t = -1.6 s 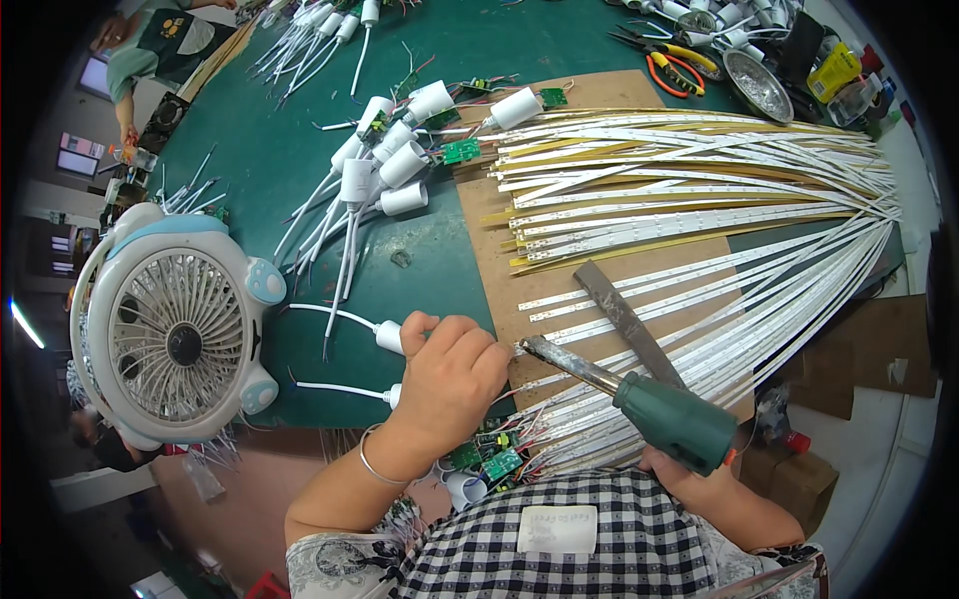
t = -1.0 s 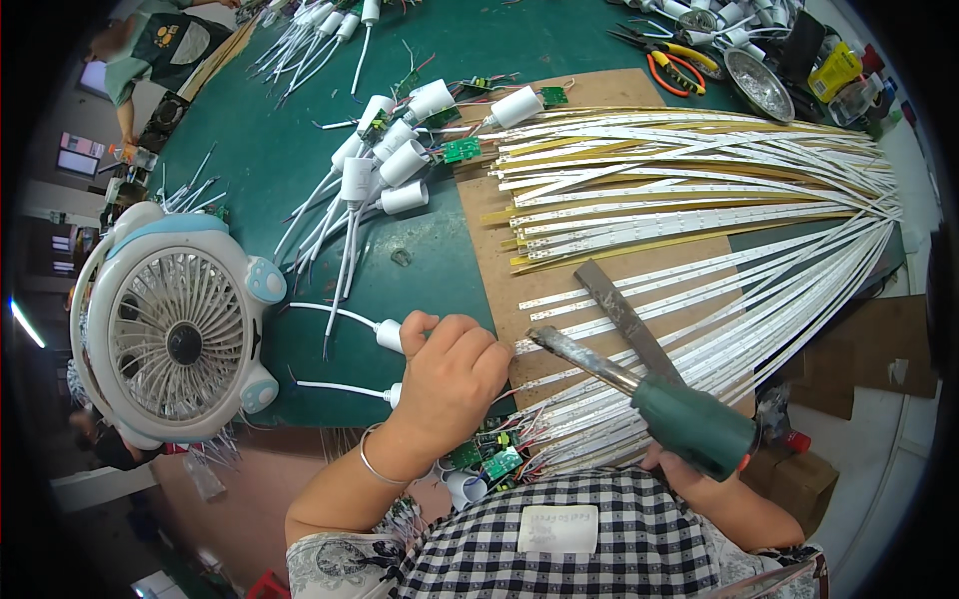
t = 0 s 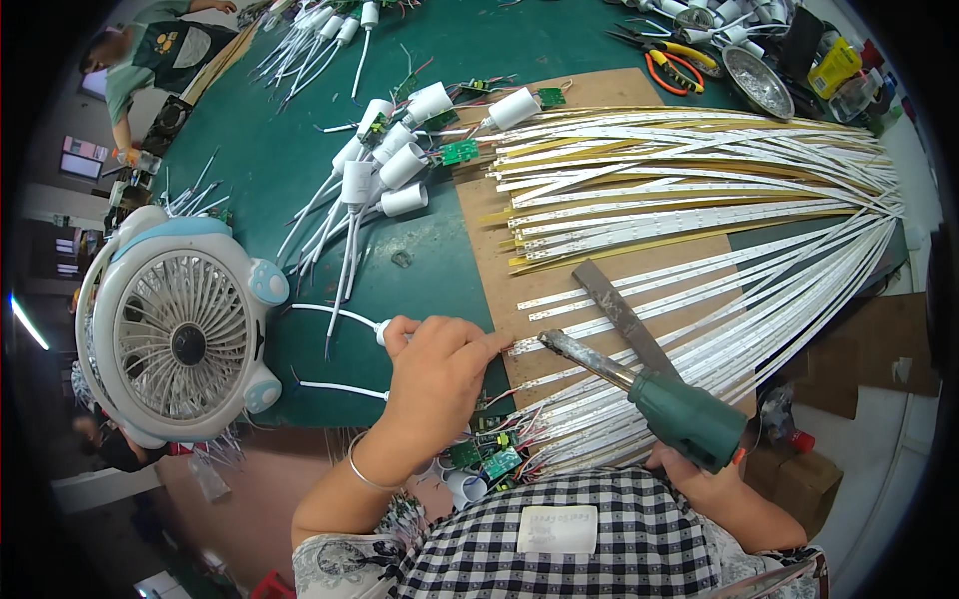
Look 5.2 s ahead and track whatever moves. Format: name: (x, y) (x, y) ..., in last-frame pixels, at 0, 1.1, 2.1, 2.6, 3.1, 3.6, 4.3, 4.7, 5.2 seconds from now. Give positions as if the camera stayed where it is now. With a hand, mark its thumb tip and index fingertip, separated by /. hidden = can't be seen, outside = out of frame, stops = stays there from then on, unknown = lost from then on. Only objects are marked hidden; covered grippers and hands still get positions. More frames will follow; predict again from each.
green soldering gun: (673, 410) (667, 414) (693, 409) (706, 394) (735, 386) (727, 383) (705, 388) (700, 394) (678, 408)
white cap with cable and circuit board: (402, 166) (402, 166) (402, 166) (402, 166) hidden hidden (406, 313) stops
left hand: (484, 356)/(502, 343) (498, 349)/(497, 349) (496, 347)/(497, 349) (499, 338)/(499, 327) (438, 183)/(438, 150) (439, 189)/(454, 165) (491, 361)/(499, 353) (490, 368)/(500, 359) (486, 368)/(499, 357)
right hand: (653, 460)/(655, 430) (640, 469)/(648, 427) (663, 449)/(660, 422) (675, 447)/(684, 387) (703, 438)/(712, 375) (699, 439)/(707, 375) (679, 440)/(680, 388) (673, 446)/(673, 393) (657, 455)/(657, 413)

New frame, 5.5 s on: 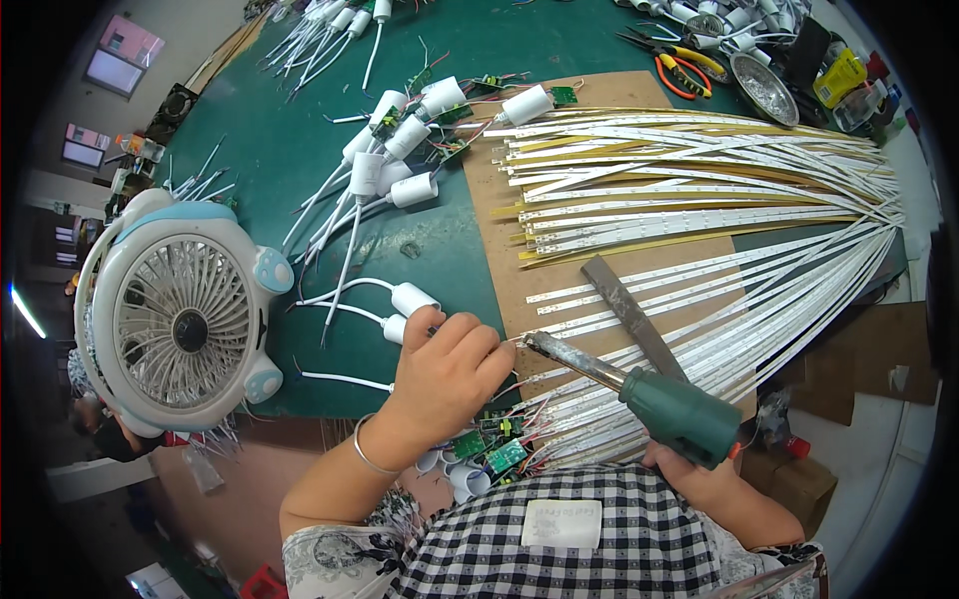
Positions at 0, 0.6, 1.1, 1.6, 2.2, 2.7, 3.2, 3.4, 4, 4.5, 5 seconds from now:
green soldering gun: (665, 406) (659, 412) (656, 414) (664, 418) (682, 414) (677, 411) (663, 412) (660, 412) (708, 403) (723, 404) (736, 392)
white cap with cable and circuit board: (414, 299) (413, 300) (413, 300) (412, 299) (413, 299) (413, 299) (412, 298) (413, 300) (412, 299) (413, 301) (391, 343)
left hand: (493, 364)/(505, 350) (496, 362)/(505, 349) (497, 362)/(505, 350) (495, 363)/(504, 351) (494, 364)/(509, 350) (500, 359)/(507, 349) (500, 357)/(504, 347) (500, 359)/(505, 348) (501, 357)/(505, 347) (499, 354)/(503, 344) (493, 411)/(486, 359)
right hand: (645, 456)/(648, 433) (636, 465)/(642, 425) (636, 468)/(650, 415) (643, 467)/(648, 428) (655, 454)/(655, 443) (651, 458)/(652, 437) (643, 464)/(655, 416) (642, 463)/(652, 416) (676, 456)/(676, 398) (689, 459)/(693, 400) (703, 444)/(702, 387)

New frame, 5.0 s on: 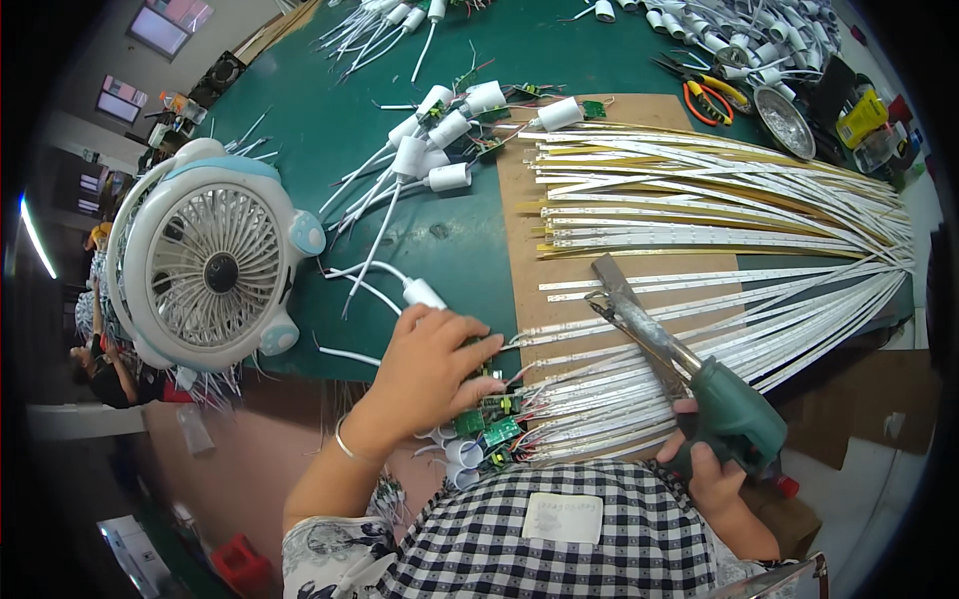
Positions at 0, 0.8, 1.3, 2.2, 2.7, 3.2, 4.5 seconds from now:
green soldering gun: (728, 400) (741, 371) (738, 372) (623, 280) (574, 290) (574, 287) (707, 393)
white cap with cable and circuit board: (450, 177) (418, 268) (394, 262) (444, 295) (447, 299) (448, 299) (434, 275)
left hand: (495, 390)/(495, 340) (418, 291)/(427, 254) (491, 251)/(490, 244) (527, 350)/(521, 347) (533, 360)/(532, 357) (535, 361)/(533, 360) (536, 305)/(534, 304)
right hand: (692, 446)/(696, 392) (707, 421)/(709, 372) (707, 423)/(712, 369) (580, 355)/(585, 332) (545, 360)/(556, 329) (547, 365)/(554, 341) (674, 443)/(678, 398)

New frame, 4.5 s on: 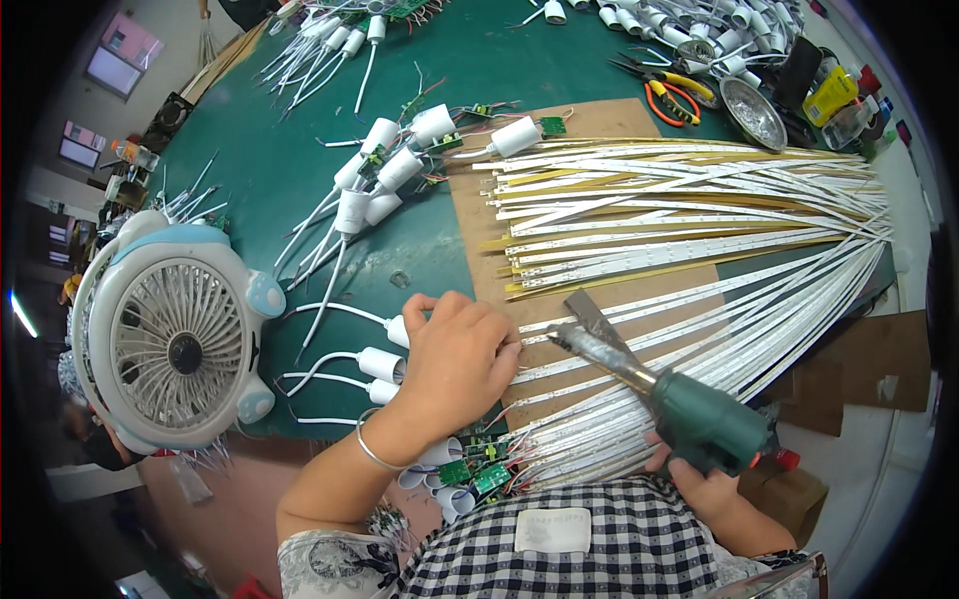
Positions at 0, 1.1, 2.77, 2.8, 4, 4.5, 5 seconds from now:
green soldering gun: (695, 412) (655, 411) (664, 414) stops
left hand: (510, 346)/(507, 345) (502, 360)/(512, 345) (508, 350)/(508, 347) (507, 350)/(509, 347) (506, 350)/(507, 348) (502, 365)/(504, 356) (505, 347)/(504, 343)
right hand: (667, 464)/(666, 419) (646, 454)/(639, 432) (641, 472)/(643, 445) (641, 472)/(642, 447) (644, 469)/(646, 447) (646, 468)/(647, 440) (648, 463)/(648, 433)

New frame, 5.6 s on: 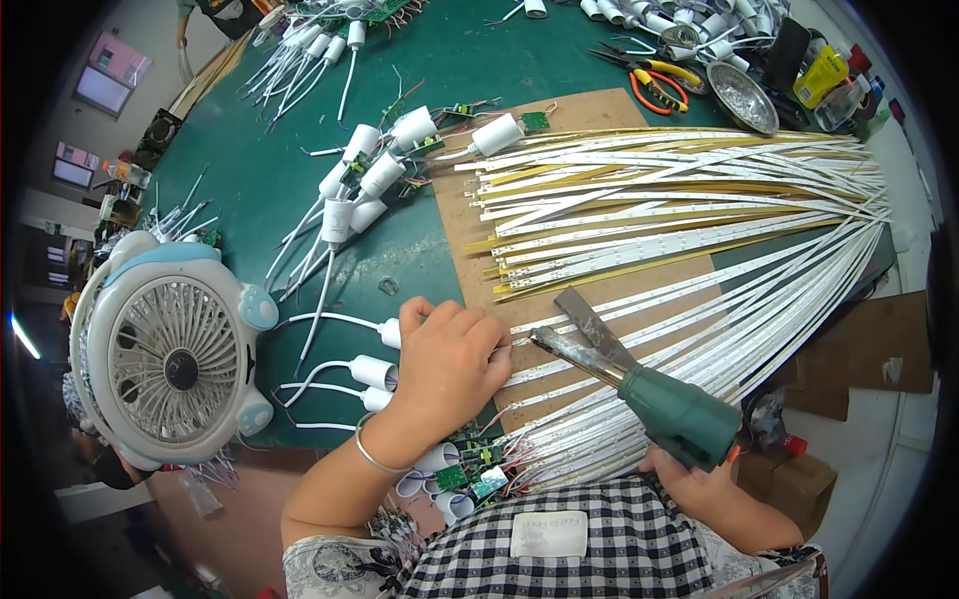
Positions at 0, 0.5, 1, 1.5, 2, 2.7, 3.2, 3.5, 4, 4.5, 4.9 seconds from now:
green soldering gun: (664, 409) (658, 410) (699, 380) (710, 376) (707, 376) (696, 378) (693, 380) (690, 377) (677, 383) (653, 392) (643, 396)
white cap with cable and circuit board: (390, 332) (393, 332) (371, 342) (396, 351) stops
white cap with cable and circuit board: (337, 220) (337, 220) (337, 220) (329, 235) (331, 267) (336, 303) (365, 313) (385, 320) stops
left hand: (499, 348)/(496, 348) (499, 348)/(500, 345) (497, 338)/(490, 325) (332, 250)/(330, 205) (418, 294)/(422, 260) (424, 259)/(420, 251) (431, 273)/(428, 269) (490, 342)/(491, 336) stops
right hand: (644, 464)/(645, 433) (640, 464)/(642, 443) (672, 436)/(679, 383) (679, 435)/(688, 381) (680, 434)/(688, 377) (669, 439)/(676, 383) (669, 443)/(671, 385) (667, 438)/(672, 380) (655, 446)/(662, 388) (637, 450)/(635, 418) (627, 456)/(628, 430)

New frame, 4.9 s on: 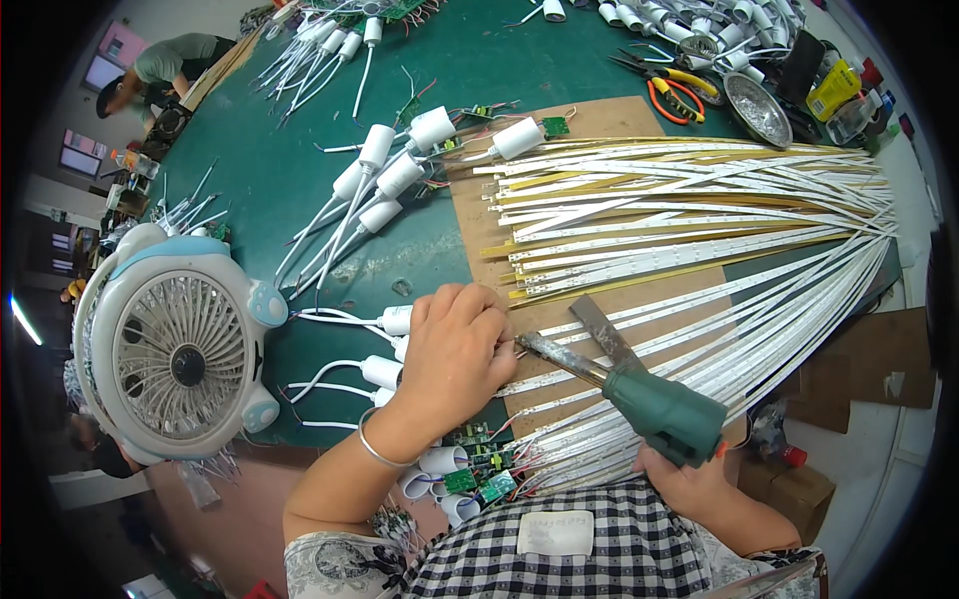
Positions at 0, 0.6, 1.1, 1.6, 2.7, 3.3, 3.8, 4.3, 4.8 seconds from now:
green soldering gun: (652, 404) (660, 399) (654, 396) (682, 385) (677, 389) (679, 388) (666, 398) (654, 402) (727, 399)
right hand: (634, 463)/(636, 437) (638, 463)/(639, 430) (636, 458)/(637, 427) (649, 447)/(650, 419) (659, 451)/(669, 392) (658, 446)/(661, 410) (651, 454)/(649, 415) (640, 462)/(638, 433) (697, 432)/(756, 387)

